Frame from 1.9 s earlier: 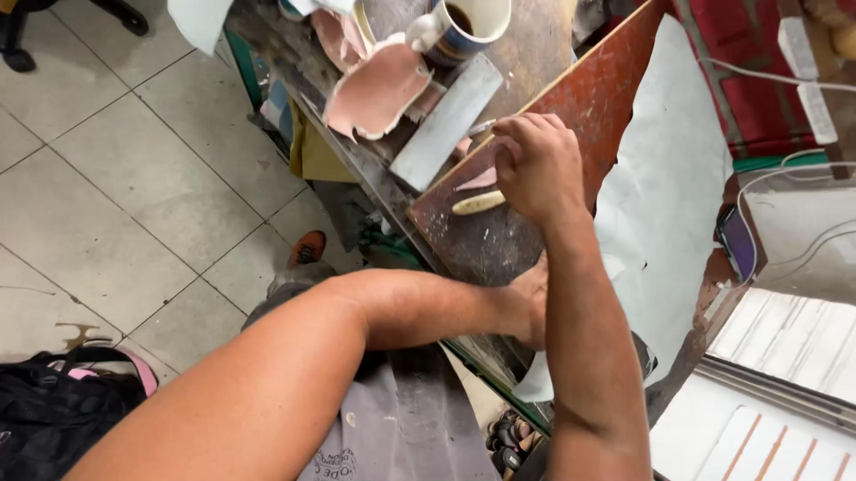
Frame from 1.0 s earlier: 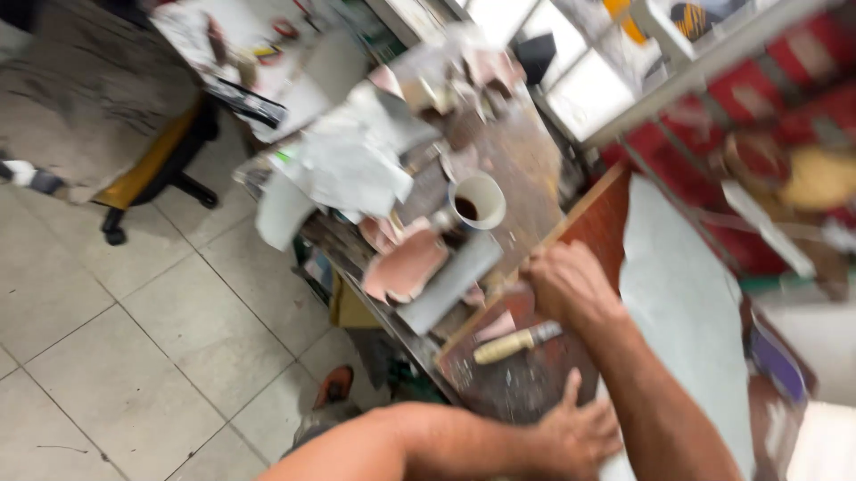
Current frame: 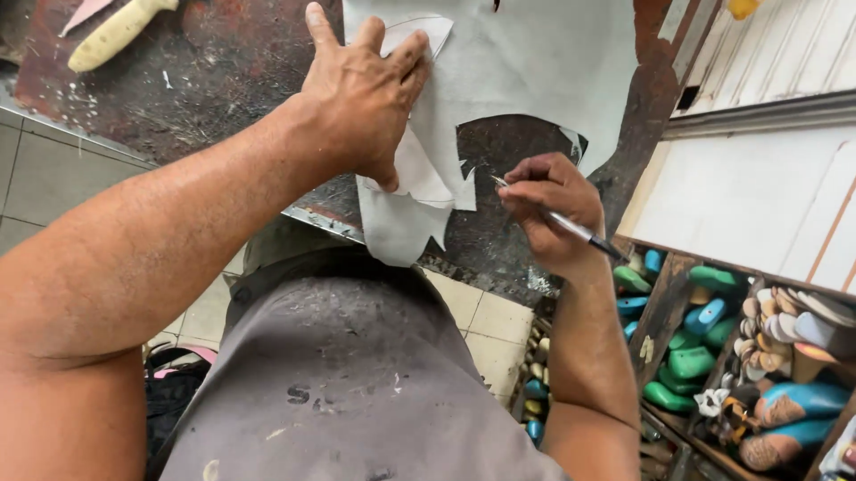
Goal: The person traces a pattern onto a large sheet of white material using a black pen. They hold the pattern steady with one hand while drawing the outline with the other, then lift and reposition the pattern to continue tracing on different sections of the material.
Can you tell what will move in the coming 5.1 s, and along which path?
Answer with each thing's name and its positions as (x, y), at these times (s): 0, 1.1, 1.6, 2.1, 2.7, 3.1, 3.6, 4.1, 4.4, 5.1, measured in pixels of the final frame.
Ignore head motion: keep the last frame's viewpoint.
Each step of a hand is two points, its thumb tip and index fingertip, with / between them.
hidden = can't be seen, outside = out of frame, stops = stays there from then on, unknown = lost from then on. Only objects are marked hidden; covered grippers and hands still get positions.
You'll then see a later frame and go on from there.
black and clear ballpoint pen: (562, 220) (503, 73) (494, 78) (479, 82) (474, 87) (465, 89) (433, 96) (494, 82) (469, 89) (511, 95)
white paper pattern piece: (417, 118) (433, 149) (435, 150) (427, 150) (424, 155) (426, 157) (420, 165) (430, 152) stops
left hand: (409, 198)/(430, 55) (398, 176)/(434, 111) (400, 178)/(429, 111) (397, 201)/(423, 108) (403, 210)/(424, 114) (407, 207)/(423, 110) (408, 209)/(409, 120) (396, 190)/(423, 110) (392, 193)/(415, 115) (390, 189)/(424, 109)
right hand: (506, 196)/(503, 192) (461, 62)/(468, 59) (453, 67)/(460, 63) (444, 69)/(452, 66) (441, 69)/(448, 68) (428, 73)/(436, 71) (394, 84)/(405, 81) (456, 67)/(469, 66) (429, 74)/(442, 71) (479, 77)/(486, 75)

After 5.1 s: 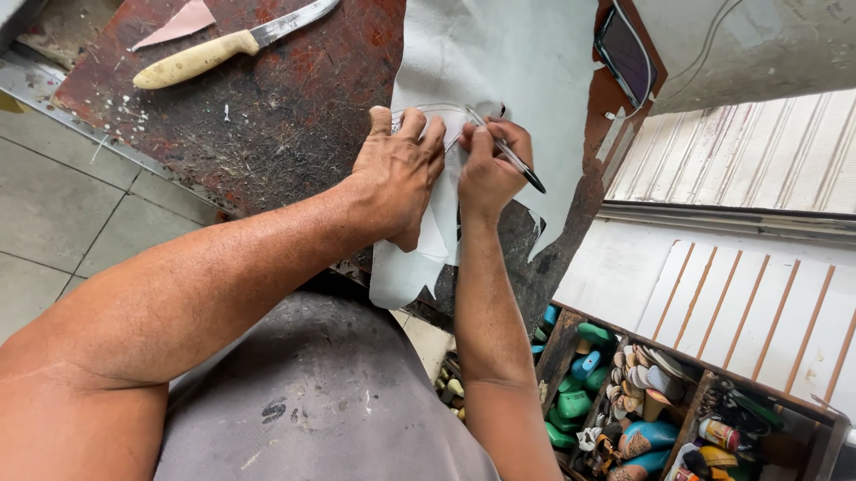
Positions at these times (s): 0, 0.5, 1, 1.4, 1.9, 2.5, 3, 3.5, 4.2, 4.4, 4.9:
black and clear ballpoint pen: (507, 150) (506, 141) (510, 144) (514, 150) (527, 148) (517, 150) (510, 159) (494, 184) (513, 149) (524, 133) (496, 176)
left hand: (396, 221)/(430, 149) (416, 206)/(425, 155) (423, 187)/(431, 154) (421, 185)/(431, 158) (423, 177)/(450, 137) (411, 189)/(440, 144) (414, 197)/(443, 139) (415, 198)/(443, 141) (415, 198)/(442, 139) (417, 199)/(450, 132) (417, 202)/(448, 139)
right hand: (481, 129)/(488, 129) (477, 121)/(490, 125) (480, 124)/(487, 130) (485, 132)/(492, 137) (499, 135)/(510, 133) (490, 133)/(496, 135) (486, 146)/(488, 146) (468, 170)/(467, 173) (476, 147)/(485, 133) (490, 132)/(496, 123) (467, 164)/(472, 163)

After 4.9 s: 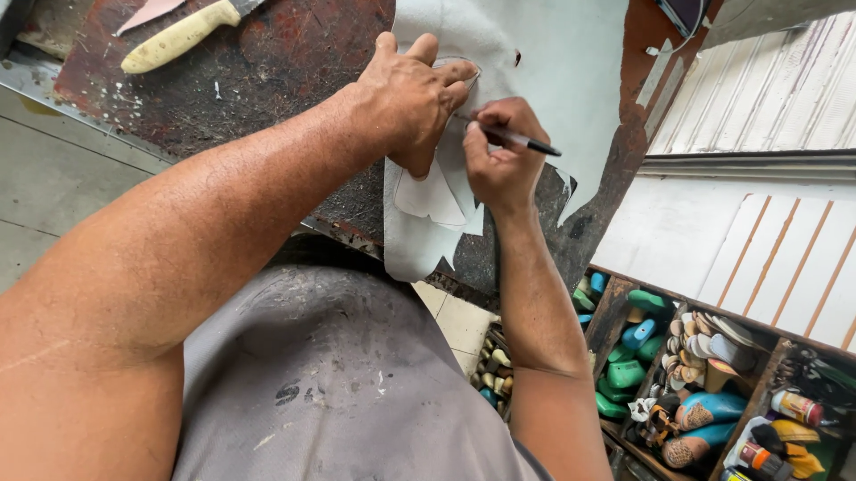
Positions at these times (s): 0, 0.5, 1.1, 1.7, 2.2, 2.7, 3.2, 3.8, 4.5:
black and clear ballpoint pen: (508, 135) (490, 181) (499, 209) (506, 210) (550, 218) (556, 222) (523, 190) (522, 197) (534, 208)
left hand: (428, 171)/(459, 100) (426, 162)/(459, 94) (433, 154)/(456, 98) (440, 180)/(430, 150) (453, 215)/(432, 143) (457, 216)/(435, 138) (463, 216)/(439, 137) (463, 210)/(437, 127) (460, 205)/(434, 124)
right hand: (476, 125)/(480, 123) (460, 165)/(462, 172) (461, 188)/(471, 199) (468, 196)/(476, 202) (515, 214)/(515, 224) (531, 213)/(516, 218) (481, 191)/(491, 193) (483, 199)/(492, 207) (503, 220)/(505, 225)

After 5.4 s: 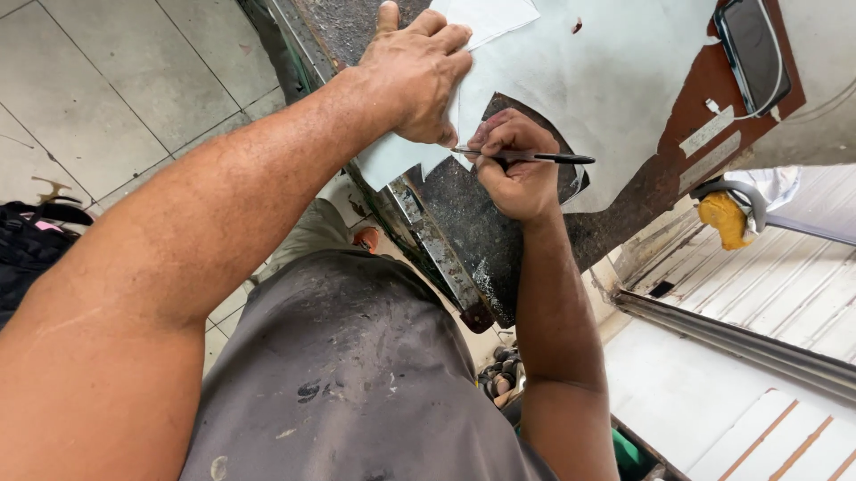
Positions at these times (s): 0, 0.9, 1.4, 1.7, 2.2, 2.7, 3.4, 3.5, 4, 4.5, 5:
black and clear ballpoint pen: (523, 155) (515, 150) (526, 149) (512, 147) (492, 139) (490, 135) (478, 120) (477, 121) (475, 121) (469, 121) (460, 114)
left hand: (458, 147)/(465, 63) (450, 136)/(456, 72) (450, 140)/(461, 73) (450, 141)/(456, 71) (454, 111)/(456, 76) (429, 98)/(450, 82) (428, 114)/(455, 84) (428, 110)/(451, 86) (428, 111)/(451, 83) (421, 81)/(451, 90) (412, 73)/(439, 80)
right hand: (487, 157)/(492, 154) (483, 157)/(483, 153) (491, 160)/(492, 155) (477, 151)/(480, 151) (456, 133)/(463, 138) (455, 128)/(460, 130) (443, 117)/(443, 118) (441, 115)/(442, 119) (441, 115)/(441, 119) (429, 113)/(431, 116) (423, 104)/(422, 106)

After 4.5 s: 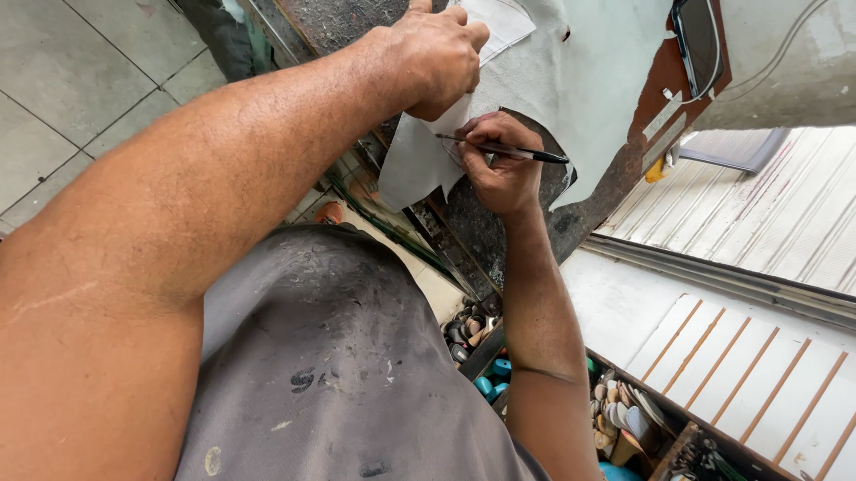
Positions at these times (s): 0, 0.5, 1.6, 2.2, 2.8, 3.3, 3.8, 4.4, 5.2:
black and clear ballpoint pen: (503, 148) (496, 143) (496, 146) (521, 122) (514, 77) (503, 83) (485, 109) (465, 127) (456, 142)
white paper pattern piece: (477, 69) (483, 66) (480, 67) (467, 71) (469, 64) (460, 57) (458, 52) (460, 54) (462, 59)
left hand: (438, 97)/(463, 101) (431, 91)/(452, 92) (420, 95)/(461, 79) (419, 94)/(502, 43) (413, 107)/(487, 30) (410, 99)/(491, 12) (405, 98)/(484, 23) (412, 86)/(442, 67) (422, 87)/(436, 69)
right hand: (463, 140)/(468, 145) (458, 133)/(461, 138) (463, 148)/(459, 144) (474, 113)/(486, 112) (476, 61)/(486, 59) (465, 66)/(474, 65) (451, 93)/(455, 89) (434, 100)/(440, 99) (422, 122)/(421, 123)

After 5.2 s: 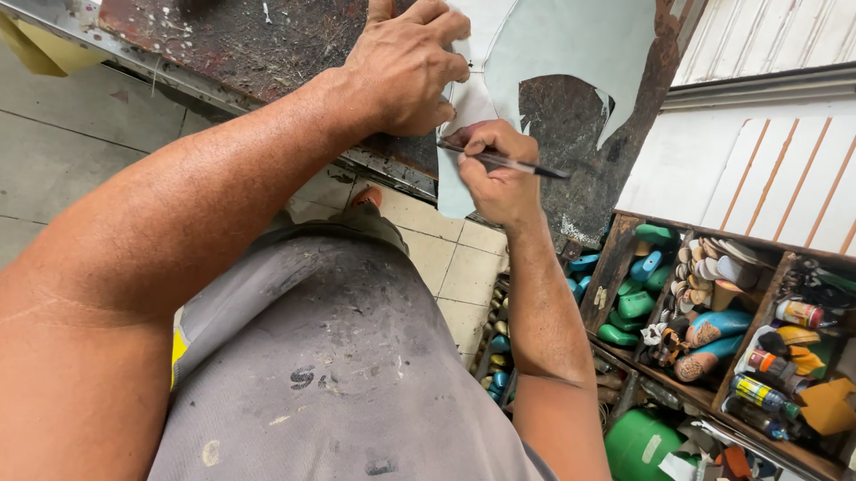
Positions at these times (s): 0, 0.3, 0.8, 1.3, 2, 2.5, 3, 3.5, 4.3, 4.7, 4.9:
black and clear ballpoint pen: (503, 160) (528, 116) (522, 90) (522, 47) (522, 20) (519, 28) (520, 31) (518, 34) (513, 44) (510, 49) (504, 50)
left hand: (445, 113)/(448, 86) (450, 116)/(455, 61) (447, 115)/(470, 10) (447, 125)/outside (447, 130)/outside (450, 124)/(442, 57) (448, 131)/outside (448, 132)/outside (448, 132)/outside (447, 132)/outside (444, 135)/outside
right hand: (464, 155)/(466, 158) (491, 102)/(496, 97) (478, 83)/(486, 80) (479, 51)/(483, 44) (473, 15)/(482, 16) (474, 20)/(485, 24) (477, 23)/(487, 23) (476, 24)/(486, 26) (471, 23)/(479, 29) (465, 22)/(473, 26) (462, 19)/(465, 24)

